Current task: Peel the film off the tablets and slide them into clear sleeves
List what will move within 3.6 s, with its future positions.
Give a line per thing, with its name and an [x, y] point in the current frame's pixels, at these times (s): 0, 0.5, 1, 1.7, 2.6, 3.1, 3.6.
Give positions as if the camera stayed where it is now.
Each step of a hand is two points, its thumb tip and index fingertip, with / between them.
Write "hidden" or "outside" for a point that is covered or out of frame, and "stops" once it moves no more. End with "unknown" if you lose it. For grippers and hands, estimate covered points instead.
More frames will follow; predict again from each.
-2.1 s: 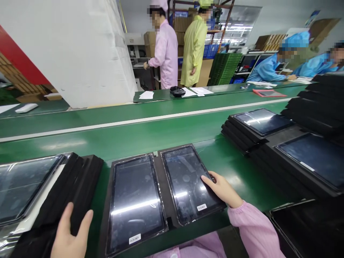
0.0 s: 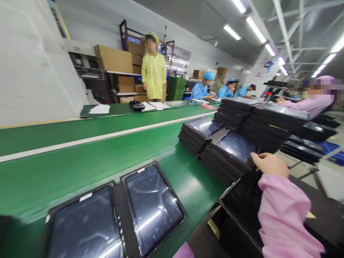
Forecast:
clear plastic film: [85, 228] [85, 228] [85, 228] [89, 208] hidden hidden hidden
right hand: [253, 150]/[257, 154] [141, 176]/[140, 172] [130, 173]/[128, 169] [130, 175]/[127, 170] [132, 173]/[128, 169] [131, 176]/[126, 171] [123, 181]/[118, 179]

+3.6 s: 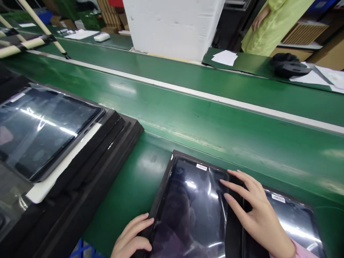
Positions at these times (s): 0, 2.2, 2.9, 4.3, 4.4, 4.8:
right hand: [227, 194]/[221, 183] [310, 208]/[294, 191] [309, 224]/[305, 221] unknown

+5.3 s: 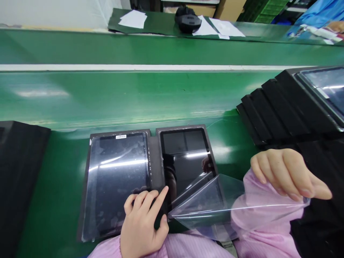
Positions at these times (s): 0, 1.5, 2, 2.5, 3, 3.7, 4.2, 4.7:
black tablet: [189, 171] [189, 171] [189, 171] [189, 171] [188, 176] [168, 188] [124, 189] [121, 187]
clear plastic film: [231, 206] hidden hidden hidden [184, 174] [174, 176] [134, 179] [130, 177]

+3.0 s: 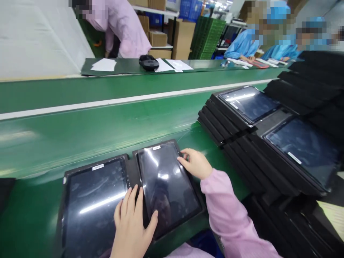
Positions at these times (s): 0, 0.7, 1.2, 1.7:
black tablet: [168, 186] [142, 203] [103, 220] [99, 219]
clear plastic film: [168, 186] [149, 196] [107, 216] [103, 214]
left hand: [151, 209]/[145, 187] [115, 220]/[120, 190] [73, 233]/[74, 214] [58, 223]/[71, 204]
right hand: [178, 158]/[179, 154] [161, 166]/[165, 167] [117, 182]/[133, 188] [118, 182]/[134, 189]

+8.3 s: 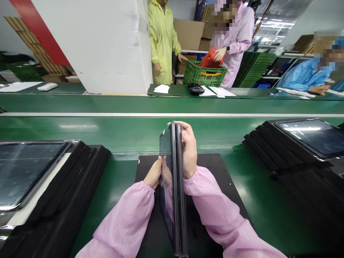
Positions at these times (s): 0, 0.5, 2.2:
black tablet: [180, 188] [182, 191] [187, 198]
black tablet: [169, 186] [170, 189] [169, 194]
clear plastic film: [167, 186] [168, 189] [168, 194]
right hand: [183, 130]/[175, 125] [186, 134]/[178, 127] [189, 147]/[179, 138]

